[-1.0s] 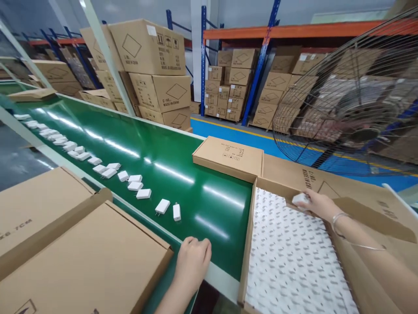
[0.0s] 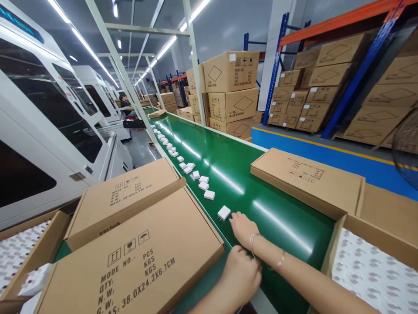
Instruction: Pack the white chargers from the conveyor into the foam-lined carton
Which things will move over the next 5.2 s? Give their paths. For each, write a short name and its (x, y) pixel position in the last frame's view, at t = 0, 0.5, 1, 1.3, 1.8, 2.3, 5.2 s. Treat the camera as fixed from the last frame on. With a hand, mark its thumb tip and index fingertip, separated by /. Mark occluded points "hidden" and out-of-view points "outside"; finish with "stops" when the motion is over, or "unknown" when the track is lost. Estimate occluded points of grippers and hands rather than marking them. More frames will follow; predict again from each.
bunch of white chargers: (224, 213) (225, 217) (212, 201) (211, 202) (227, 208) (239, 217) hidden
left hand: (257, 267)/(256, 270) (262, 272)/(256, 273) (263, 274)/(255, 275) (263, 272)/(255, 272) (261, 269)/(256, 271) (260, 268)/(255, 271) (264, 273)/(255, 273)
right hand: (231, 218)/(231, 219) (234, 228)/(226, 219) (212, 203)/(212, 200) (210, 205)/(208, 198) (225, 212)/(224, 199) (231, 203)/(236, 213) unknown

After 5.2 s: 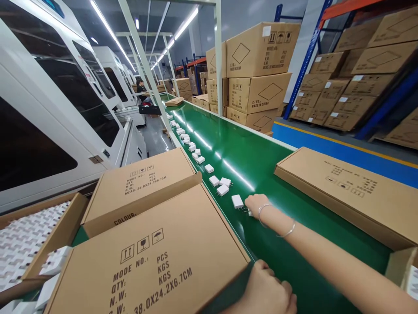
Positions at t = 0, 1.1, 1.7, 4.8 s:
pair of white chargers: hidden (243, 216) (321, 266) hidden
left hand: (293, 300)/(281, 297) (294, 302)/(281, 299) (285, 285)/(283, 290) outside

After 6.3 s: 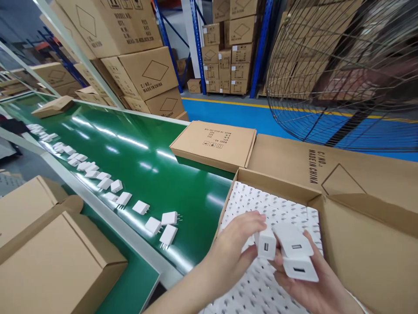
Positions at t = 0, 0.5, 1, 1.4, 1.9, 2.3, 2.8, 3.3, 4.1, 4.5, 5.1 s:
pair of white chargers: (297, 253) (310, 195) (311, 197) (309, 195) (289, 205) hidden hidden hidden hidden hidden hidden
white charger: (265, 243) (283, 188) (301, 196) (295, 197) hidden hidden hidden hidden hidden hidden hidden
bunch of white chargers: (164, 227) (164, 227) (164, 227) (164, 227) (164, 227) (192, 236) (195, 236) (172, 223) (181, 225) (187, 221) (257, 258)
left hand: (252, 246)/(269, 228) (282, 195)/(286, 184) (296, 194)/(294, 189) (290, 199)/(290, 193) (199, 220)/(202, 222) (198, 270)/(195, 251) (166, 254)/(173, 245) (188, 264)/(189, 263) (164, 243)/(163, 237) (154, 238)/(163, 236) (171, 227)/(177, 227)
right hand: (302, 234)/(277, 241) (304, 200)/(306, 190) (315, 197)/(311, 187) (304, 199)/(303, 190) (286, 210)/(283, 209) (201, 228)/(207, 232) (199, 242)/(195, 227) (164, 234)/(170, 224) (176, 244)/(169, 225) (170, 239)/(173, 223) (235, 243)/(230, 234)

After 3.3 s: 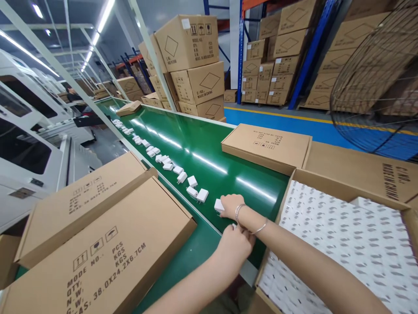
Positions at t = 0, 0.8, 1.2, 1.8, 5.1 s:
bunch of white chargers: (221, 207) (228, 210) (238, 205) (335, 236) hidden
left hand: (248, 238)/(248, 239) (221, 218)/(219, 214) (217, 210)/(221, 211) (230, 204)/(233, 207) (238, 212)/(230, 206)
right hand: (221, 210)/(224, 204) (234, 220)/(226, 203) (236, 211)/(234, 200) (322, 215)/(308, 212) (249, 227)/(249, 220)

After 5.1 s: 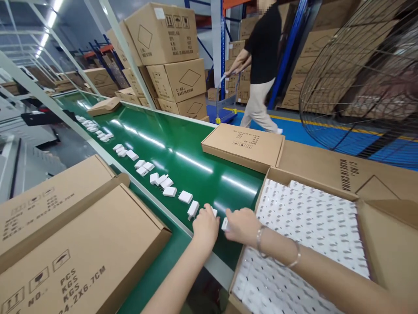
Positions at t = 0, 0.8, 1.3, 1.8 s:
white charger: (225, 224) (263, 216) (270, 219) (298, 178)
pair of white chargers: (213, 213) (243, 216) (252, 221) (261, 180)
left hand: (217, 215)/(209, 209) (235, 219)/(247, 214) (256, 227)/(259, 209) (264, 192)/(263, 172)
right hand: (226, 231)/(227, 223) (259, 224)/(256, 208) (266, 221)/(264, 206) (291, 185)/(291, 171)

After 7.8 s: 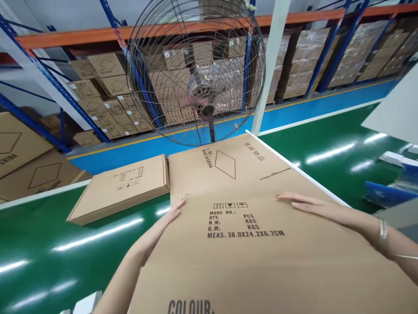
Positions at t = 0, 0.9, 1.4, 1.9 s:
cardboard carton of chargers: (251, 249) (252, 260) (253, 262) (248, 263)
left hand: (178, 208)/(184, 199) (169, 289)/(170, 269) (172, 307)/(173, 278) (171, 310)/(175, 280)
right hand: (293, 193)/(279, 194) (331, 269)/(325, 244) unknown

